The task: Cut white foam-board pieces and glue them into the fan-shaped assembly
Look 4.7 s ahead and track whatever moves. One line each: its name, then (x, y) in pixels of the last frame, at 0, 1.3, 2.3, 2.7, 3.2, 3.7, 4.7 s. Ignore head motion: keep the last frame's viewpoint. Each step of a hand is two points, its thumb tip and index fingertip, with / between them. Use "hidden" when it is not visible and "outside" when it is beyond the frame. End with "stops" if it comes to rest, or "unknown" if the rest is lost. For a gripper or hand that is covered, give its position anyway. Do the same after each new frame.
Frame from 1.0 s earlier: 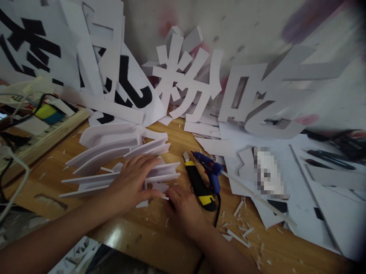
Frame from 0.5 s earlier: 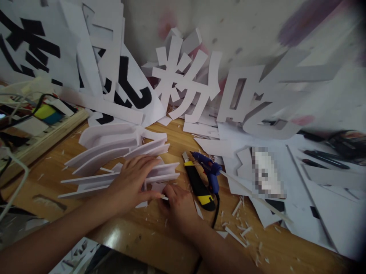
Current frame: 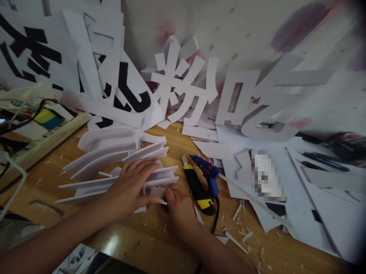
fan-shaped white foam-board assembly: (119, 170) (113, 174) (112, 180) (109, 181) (98, 167) (108, 163) (108, 190)
short white foam-board offcut: (213, 150) (213, 150) (213, 150) (213, 151) (237, 151) (233, 181) (234, 192)
left hand: (161, 197)/(161, 168) (146, 166)/(150, 149) (151, 173)/(159, 148) (145, 171)/(159, 145) (136, 151)/(147, 129) (143, 145)/(152, 128) (192, 136)/(192, 130)
right hand: (162, 201)/(163, 203) (172, 206)/(169, 197) (232, 168)/(230, 158) (220, 159)/(223, 152) (243, 166)/(239, 161) (248, 186)/(243, 176) (254, 190)/(249, 182)

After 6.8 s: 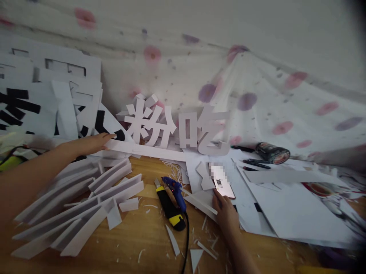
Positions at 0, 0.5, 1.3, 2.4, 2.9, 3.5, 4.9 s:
long white foam-board strip: (112, 145) (105, 150) (120, 144) (116, 148) (111, 147) (108, 149) (103, 148)
yellow and black utility knife: (169, 206) (169, 206) (169, 206) (169, 206) (169, 206) (169, 206) (169, 195)
blue hot glue gun: (175, 190) (175, 190) (175, 190) (175, 190) (175, 190) (175, 189) (192, 198)
short white foam-board offcut: (201, 202) (202, 202) (202, 203) (215, 194) (216, 194) (218, 199) (218, 199)
left hand: (107, 145)/(114, 135) (149, 161)/(157, 146) (111, 146)/(122, 135) (154, 161)/(162, 149) (145, 158)/(152, 145) (147, 156)/(148, 150) (159, 162)/(157, 149)
right hand: (215, 197)/(214, 190) (215, 197)/(213, 190) (215, 197)/(214, 190) (227, 195)/(231, 189) (225, 196)/(230, 191) (176, 199)/(177, 192) (169, 206)/(168, 187)

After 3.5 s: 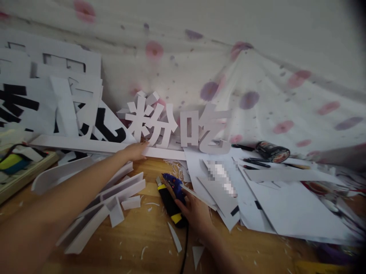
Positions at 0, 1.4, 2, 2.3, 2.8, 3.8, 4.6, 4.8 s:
yellow and black utility knife: (169, 202) (171, 193) (167, 159) (167, 160) (166, 161) (165, 175) (161, 194) (161, 194)
blue hot glue gun: (176, 187) (194, 195) stops
left hand: (148, 154)/(149, 148) (160, 160)/(158, 147) (158, 155)/(158, 149) unknown
right hand: (178, 197)/(179, 190) (172, 204)/(170, 185) (165, 164)/(168, 152) (164, 164)/(168, 154) (166, 166)/(167, 156) (166, 185)/(165, 169) unknown

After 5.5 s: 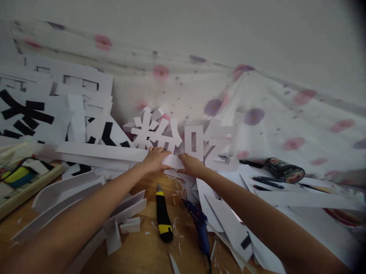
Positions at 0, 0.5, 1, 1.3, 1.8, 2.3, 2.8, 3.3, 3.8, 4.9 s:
long white foam-board strip: (126, 154) (128, 153) (126, 152) (123, 148) (121, 140) (150, 156) (158, 187) (173, 207) (176, 235) (174, 239)
left hand: (172, 168)/(172, 156) (177, 166)/(176, 152) (172, 164)/(176, 150) (168, 162)/(175, 153) (166, 162)/(174, 154) (196, 191)/(209, 192) outside/(200, 273) (106, 229)/(123, 205) (111, 222)/(128, 206) unknown
right hand: (179, 172)/(178, 157) (181, 168)/(181, 154) (180, 167)/(177, 152) (180, 168)/(175, 154) (175, 170)/(173, 156) (183, 158)/(176, 163) (172, 197)/(165, 186) outside outside/(192, 265) outside/(187, 255)

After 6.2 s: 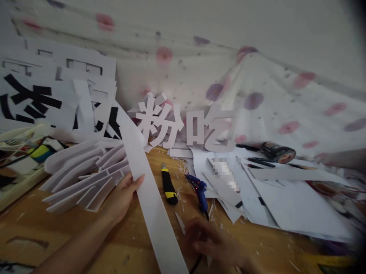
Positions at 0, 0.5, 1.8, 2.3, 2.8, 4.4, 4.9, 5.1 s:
long white foam-board strip: (150, 194) (161, 198) (158, 201) (154, 207) (162, 209) (179, 206) (175, 215) (176, 214)
blue hot glue gun: (199, 188) (199, 188) (199, 188) (199, 188) (200, 189) (237, 219) stops
short white foam-board offcut: (224, 190) (217, 183) (248, 200) (248, 200) (248, 200) (244, 202) (298, 217) (288, 219)
left hand: (147, 176)/(147, 173) (161, 179)/(159, 177) (158, 183)/(155, 178) (151, 185)/(148, 181) (162, 190)/(159, 187) (170, 172)/(167, 173) (166, 180)/(166, 180) (169, 179)/(171, 179)
right hand: (194, 247)/(188, 237) (215, 198)/(218, 184) (242, 200)/(242, 179) (247, 198)/(246, 192) (215, 210)/(217, 198) (241, 214)/(242, 196) (295, 219)/(299, 211) unknown

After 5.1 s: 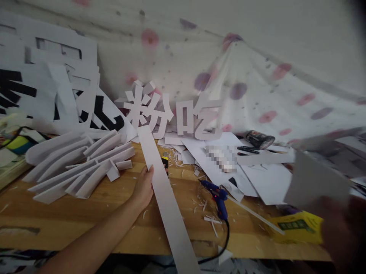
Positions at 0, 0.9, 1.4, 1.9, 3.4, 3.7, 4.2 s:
long white foam-board strip: (164, 194) (160, 206) (172, 201) (174, 198) (176, 198) (172, 207) (161, 216)
short white foam-board offcut: (253, 186) (148, 194) (159, 182) (152, 173) (133, 199) (130, 198) (121, 201)
left hand: (158, 164)/(159, 164) (149, 175)/(150, 178) (165, 180)/(165, 174) (162, 180)/(160, 177) (130, 222)/(134, 181) (126, 209)/(126, 172) (120, 194)/(131, 184)

